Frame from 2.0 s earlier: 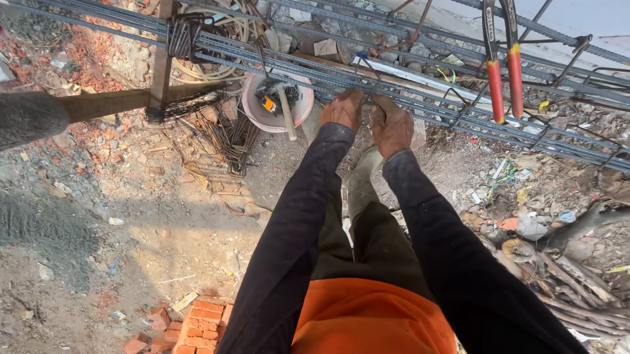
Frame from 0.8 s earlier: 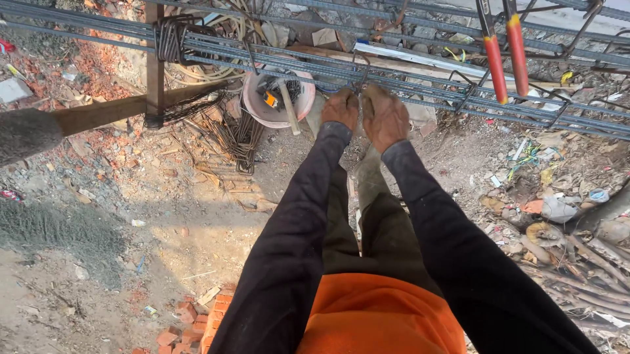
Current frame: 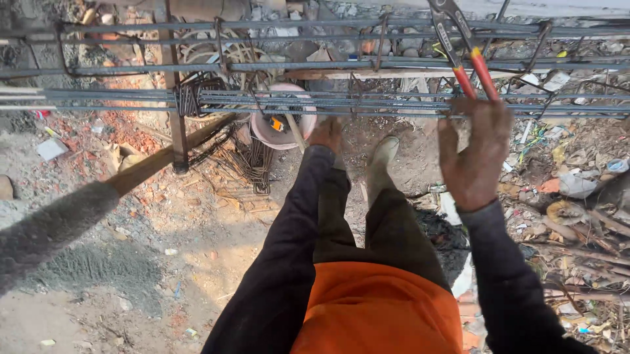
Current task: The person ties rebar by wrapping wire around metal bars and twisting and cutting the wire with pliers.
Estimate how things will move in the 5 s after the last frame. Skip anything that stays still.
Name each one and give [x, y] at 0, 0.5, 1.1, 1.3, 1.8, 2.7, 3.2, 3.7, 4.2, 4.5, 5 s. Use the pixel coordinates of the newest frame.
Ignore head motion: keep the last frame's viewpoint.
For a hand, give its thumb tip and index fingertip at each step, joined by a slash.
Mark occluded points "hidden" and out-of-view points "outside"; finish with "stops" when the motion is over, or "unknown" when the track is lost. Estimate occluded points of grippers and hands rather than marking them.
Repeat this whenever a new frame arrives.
red-handled pliers: [467, 61] [473, 64] [369, 163] [362, 165] [360, 163] [364, 169] [366, 165] [369, 165] [367, 158] [364, 160] [376, 162]
left hand: [339, 123]/[339, 121] [342, 115]/[344, 121] [346, 123]/[347, 117] [341, 130]/[346, 117] [344, 132]/[344, 116] [355, 138]/[348, 132] [363, 128]/[357, 127] [367, 124]/[365, 138] [364, 125]/[355, 130] [363, 124]/[362, 140] [365, 117]/[369, 135]
right hand: [438, 117]/[449, 108] [487, 81]/[483, 76] [364, 172]/[362, 162] [358, 173]/[358, 166] [354, 175]/[362, 158] [360, 167]/[364, 165] [374, 181]/[377, 172] [379, 165]/[361, 185] [382, 168]/[365, 179] [377, 169]/[361, 183] [391, 206]/[386, 197]

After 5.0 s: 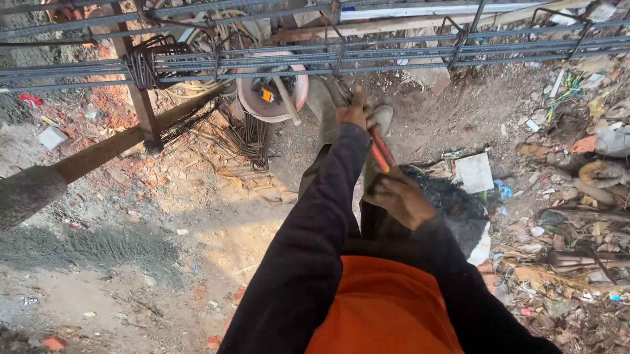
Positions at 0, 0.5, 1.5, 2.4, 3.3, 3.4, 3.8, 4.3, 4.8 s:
red-handled pliers: [370, 133] [368, 140] [375, 136] [375, 132] [363, 138] [370, 147] [369, 141] [366, 136] [376, 150]
left hand: [358, 85]/[365, 104] [353, 85]/[358, 105] [365, 95]/[366, 115] [363, 91]/[360, 105] [363, 105]/[363, 112] [363, 105]/[356, 110] [366, 99]/[353, 105] [352, 102]/[348, 106] [375, 129]/[375, 124]
right hand: [387, 180]/[382, 171] [440, 173]/[440, 155] [382, 147]/[381, 149] [391, 135]/[387, 151] [380, 144]/[368, 161] [383, 142]/[373, 154] [380, 142]/[369, 146] [382, 145]/[372, 168] [377, 171]/[384, 155]

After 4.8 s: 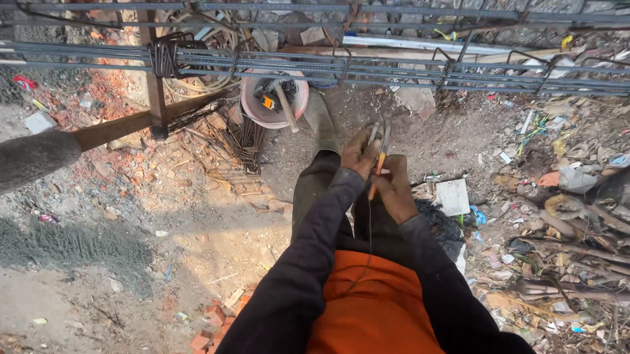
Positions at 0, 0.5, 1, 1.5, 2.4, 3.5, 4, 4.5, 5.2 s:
red-handled pliers: [377, 157] [396, 171] [395, 174] [385, 199] [471, 110] [472, 90] stops
thin dark tie wire: [370, 236] [370, 243] [351, 261] [347, 259] hidden [365, 150] [337, 103] [334, 96] [330, 85]
left hand: [377, 139]/[376, 135] [389, 181]/[390, 155] [386, 198]/[386, 185] [369, 211]/[366, 201] [363, 205]/[374, 199] [318, 128]/[318, 123] [311, 88]/[313, 77] [325, 78]/[318, 73] [320, 87]/[323, 75]
right hand: [375, 178]/[383, 164] [419, 149]/[411, 159] [432, 150]/[423, 141] [448, 161]/[428, 166] [517, 91]/[514, 97] [350, 101]/[351, 102] [343, 94]/[347, 102] [334, 90]/[331, 96] [338, 90]/[340, 86]

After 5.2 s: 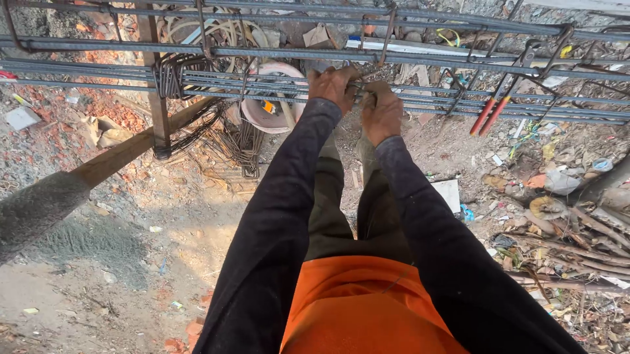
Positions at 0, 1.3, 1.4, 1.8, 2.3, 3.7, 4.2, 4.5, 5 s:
thin dark tie wire: [361, 88] [367, 84] [365, 82] [370, 83] hidden [358, 101] [361, 107] [363, 111] [366, 118]
left hand: [351, 90]/[355, 78] [355, 88]/[357, 83] [352, 88]/[358, 79] [352, 94]/[367, 81] [353, 90]/[363, 82] [355, 93]/[363, 87] [358, 91]/[369, 82] [359, 87]/[367, 85] [349, 88]/[363, 73]
right hand: [369, 94]/[371, 90] [382, 78]/[380, 74] [382, 83]/[389, 79] [385, 85]/[378, 85] [418, 86]/[410, 77] [360, 116]/[354, 116] [368, 105]/[370, 99] [363, 115]/[362, 109] [365, 135]/[360, 131]

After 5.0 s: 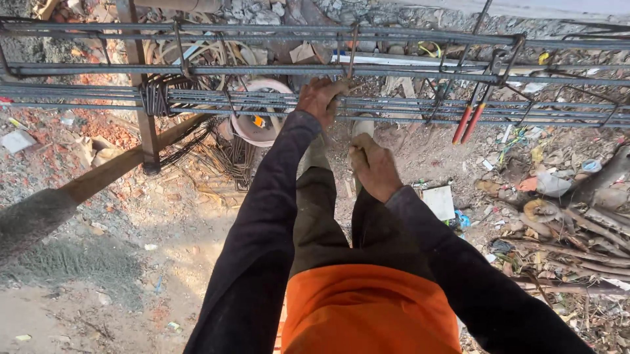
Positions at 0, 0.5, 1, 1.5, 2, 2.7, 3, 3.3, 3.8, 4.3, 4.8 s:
red-handled pliers: [476, 106] [476, 106] [476, 106] [476, 106] [476, 106] [484, 113] [482, 113] [503, 124] [420, 147] [404, 106] [391, 109]
thin dark tie wire: [349, 133] [402, 140] [405, 136] [400, 150] hidden hidden hidden hidden hidden [396, 209] [396, 209]
left hand: [332, 104]/[344, 90] [341, 96]/[346, 89] [342, 99]/[343, 93] [341, 105]/[336, 91] [349, 109]/[346, 94] [339, 128]/[334, 108] [351, 133]/[333, 121] [334, 120]/[336, 103] [347, 93]/[350, 89] [340, 78]/[347, 70] [348, 83]/[355, 69]
right hand: [348, 149]/[344, 145] [337, 127]/[347, 111] [353, 111]/[344, 103] [359, 176]/[348, 165] [315, 126]/[301, 128] [475, 130]/[500, 118] [467, 130]/[496, 108] [491, 132]/[497, 127] [435, 165]/[425, 149] [413, 123]/[404, 105] [399, 128]/[389, 108]

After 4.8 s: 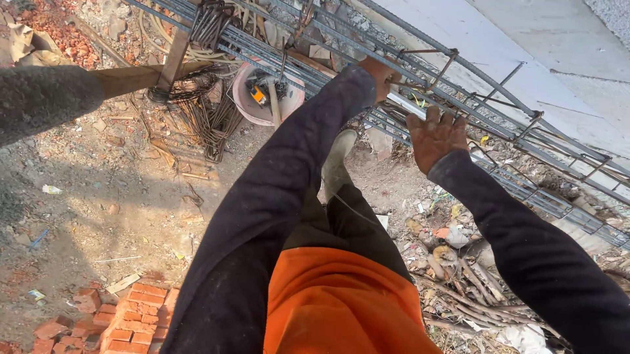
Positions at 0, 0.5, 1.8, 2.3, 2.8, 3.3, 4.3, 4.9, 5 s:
red-handled pliers: [418, 120] [413, 126] [426, 121] [428, 126] [419, 126] [414, 138] [414, 132] [428, 127] [425, 128]
thin dark tie wire: [354, 209] [354, 209] [354, 209] [354, 209] [354, 209] [552, 84] [527, 93] hidden hidden
left hand: [385, 87]/[394, 79] [363, 109]/[374, 92] [369, 107]/[376, 98] [366, 106]/[377, 100] [365, 107]/[376, 100] [379, 115]/[377, 107] [397, 102]/[403, 106] [420, 98]/[410, 106] [412, 102]/[409, 104]
right hand: [423, 136]/[417, 118] [412, 135]/[424, 123] [423, 128]/[430, 119] [420, 147]/[431, 139] [419, 130]/[429, 119] [419, 135]/[417, 155] [432, 124]/[431, 154] [427, 134]/[439, 141] [437, 120]/[437, 140]

